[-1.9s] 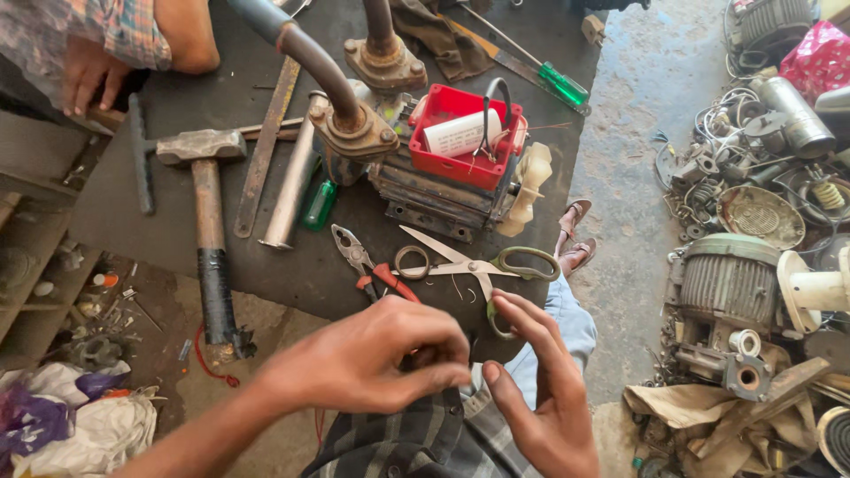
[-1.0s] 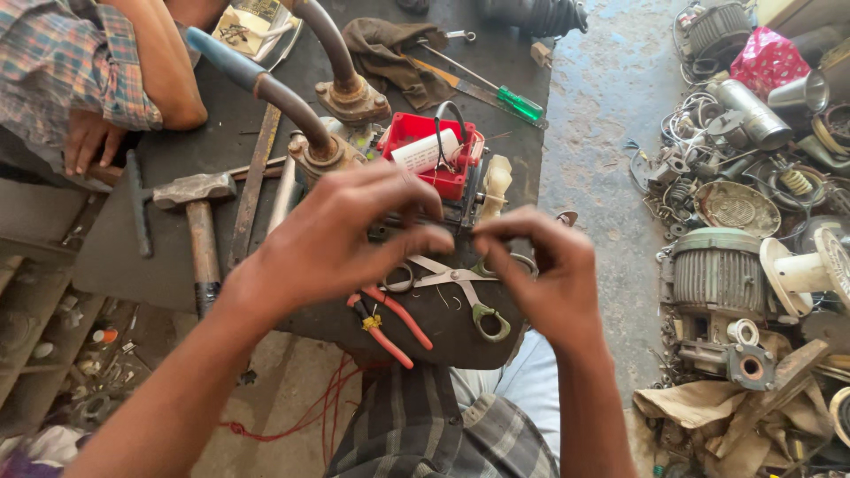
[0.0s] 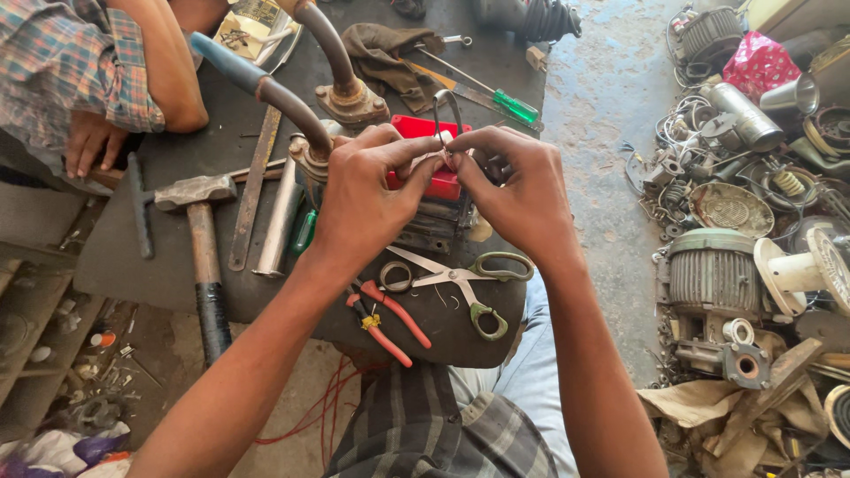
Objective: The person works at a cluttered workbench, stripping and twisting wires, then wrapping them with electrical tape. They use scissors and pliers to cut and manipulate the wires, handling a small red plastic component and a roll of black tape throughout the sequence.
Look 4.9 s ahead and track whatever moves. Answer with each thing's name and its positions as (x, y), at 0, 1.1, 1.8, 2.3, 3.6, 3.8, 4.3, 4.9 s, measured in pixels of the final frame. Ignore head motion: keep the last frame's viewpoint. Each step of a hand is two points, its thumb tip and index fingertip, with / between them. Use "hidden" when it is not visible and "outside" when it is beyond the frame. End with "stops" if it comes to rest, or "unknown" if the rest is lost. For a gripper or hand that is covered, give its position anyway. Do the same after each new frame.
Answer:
strip of black electrical tape: (445, 153) (477, 177) (477, 173) (455, 164) (466, 160) (469, 159) (465, 172) (463, 174)
looped black pump wire: (450, 97) (462, 113) (474, 100) (466, 103) (469, 99) (471, 102) stops
left hand: (435, 164)/(442, 133) (466, 190)/(465, 172) (470, 166)/(463, 164) (434, 186)/(460, 161) (453, 153)/(452, 140) (452, 156)/(431, 143) (456, 188)/(454, 160) (455, 187)/(461, 164)
right hand: (458, 160)/(455, 144) (482, 186)/(485, 181) (482, 184)/(486, 183) (457, 171)/(462, 170) (466, 163)/(490, 149) (469, 167)/(489, 158) (475, 181)/(482, 172) (473, 181)/(480, 149)

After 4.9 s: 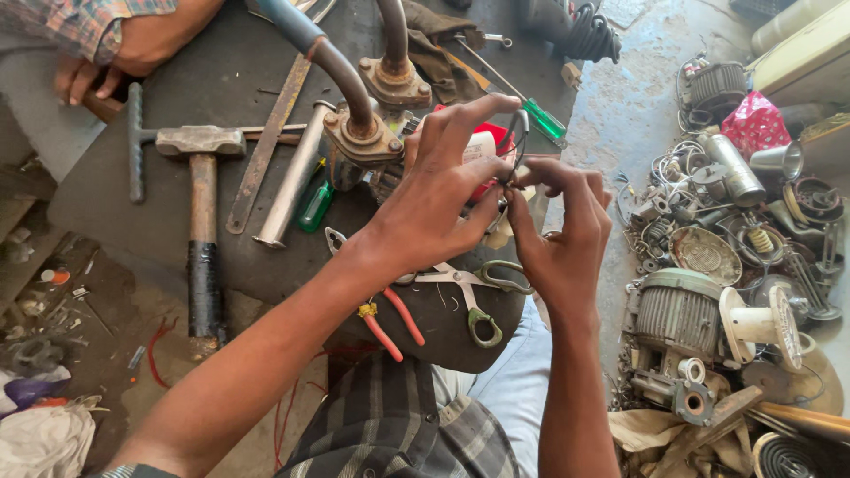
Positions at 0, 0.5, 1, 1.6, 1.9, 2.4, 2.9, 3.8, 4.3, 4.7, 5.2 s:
strip of black electrical tape: (507, 186) (520, 175) (521, 182) (497, 185) (507, 171) (519, 138) (523, 150) (522, 173) (523, 177) (520, 173) (525, 183)
looped black pump wire: (525, 119) (535, 117) (538, 108) (528, 112) (531, 112) (534, 100) (535, 103) (537, 110) (539, 111) (539, 110) (543, 115)
left hand: (497, 198)/(508, 175) (510, 179)/(496, 167) (513, 184)/(499, 177) (482, 192)/(496, 181) (486, 178)/(485, 174) (506, 156)/(495, 151) (511, 161)/(493, 155) (510, 184)/(503, 174) (503, 186)/(506, 174) (504, 188)/(499, 175) (501, 178)/(509, 175)
right hand: (513, 194)/(530, 164) (520, 188)/(525, 188) (522, 198)/(531, 195) (514, 180)/(512, 179) (518, 185)/(525, 161) (523, 174)/(534, 150) (513, 173)/(534, 157) (533, 177)/(535, 172) (535, 182)/(536, 174) (530, 180)/(531, 173) (527, 194)/(530, 181)

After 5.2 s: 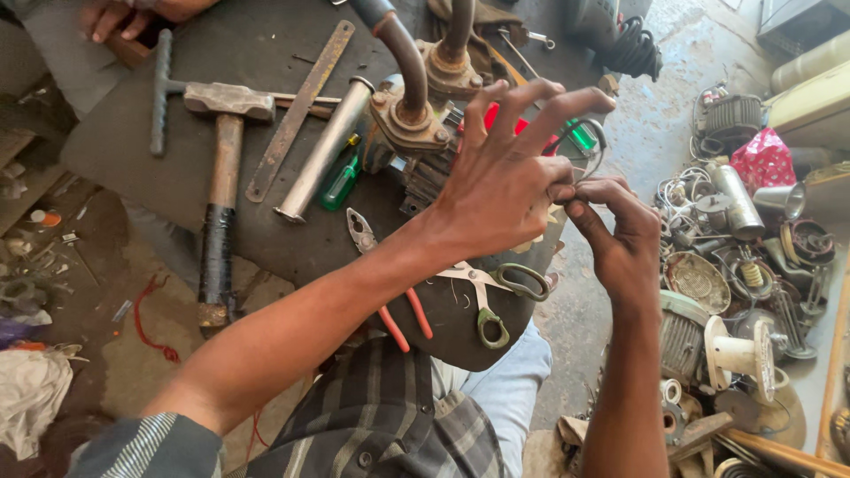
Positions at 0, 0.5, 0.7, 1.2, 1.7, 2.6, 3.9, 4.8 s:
strip of black electrical tape: (568, 197) (566, 196) (566, 196) (547, 184) (564, 166) (577, 167) (581, 171) (576, 191)
looped black pump wire: (599, 131) (596, 124) (595, 125) (588, 118) (595, 119) (606, 114) (605, 136) (608, 150)
left hand: (547, 189)/(556, 187) (542, 193)/(544, 188) (552, 195)/(548, 188) (535, 201)/(542, 188) (548, 175)/(542, 163) (558, 159)/(566, 149) (572, 163)/(580, 133) (551, 192)/(556, 182)
right hand: (566, 207)/(571, 195) (568, 210)/(570, 209) (562, 207)/(569, 205) (576, 204)/(561, 184) (577, 171)/(583, 168) (560, 165)/(606, 154) (572, 183)/(619, 138) (577, 198)/(582, 190)

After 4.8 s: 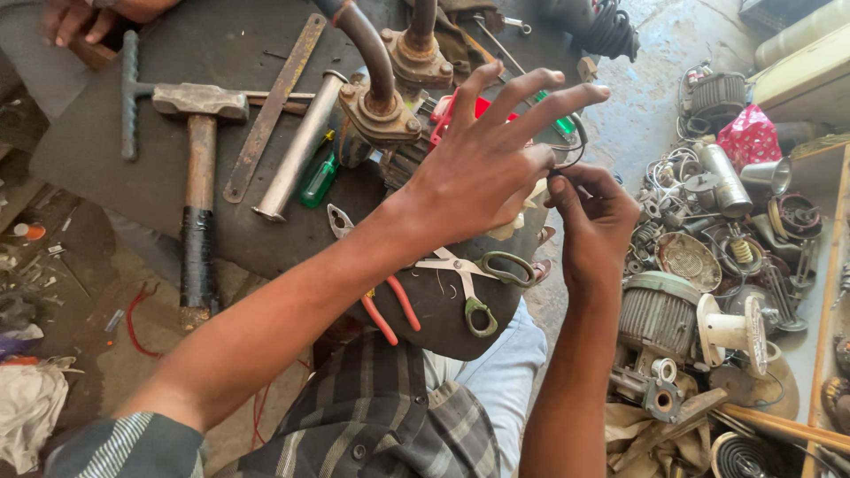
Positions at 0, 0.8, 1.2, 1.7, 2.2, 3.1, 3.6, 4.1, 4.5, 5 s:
strip of black electrical tape: (552, 173) (548, 183) (534, 173) (545, 161) (546, 165) (541, 176) (549, 193) (535, 179) (540, 167) (543, 169)
looped black pump wire: (582, 130) (574, 121) (568, 119) (566, 110) (570, 117) (575, 122) (573, 127) (562, 122) (564, 114) (565, 122)
left hand: (526, 175)/(530, 165) (522, 175)/(531, 176) (519, 175)/(528, 168) (529, 173)/(530, 159) (540, 166)/(533, 153) (536, 187)/(529, 170) (532, 181)/(527, 176) (520, 192)/(529, 178) (522, 180)/(529, 163) (539, 166)/(535, 156)
right hand: (554, 180)/(560, 172) (551, 199)/(555, 193) (533, 183)/(544, 178) (574, 176)/(576, 163) (554, 175)/(584, 163) (547, 186)/(560, 177) (552, 207)/(560, 201) (533, 187)/(543, 188) (593, 183)/(563, 167) (548, 182)/(557, 170)

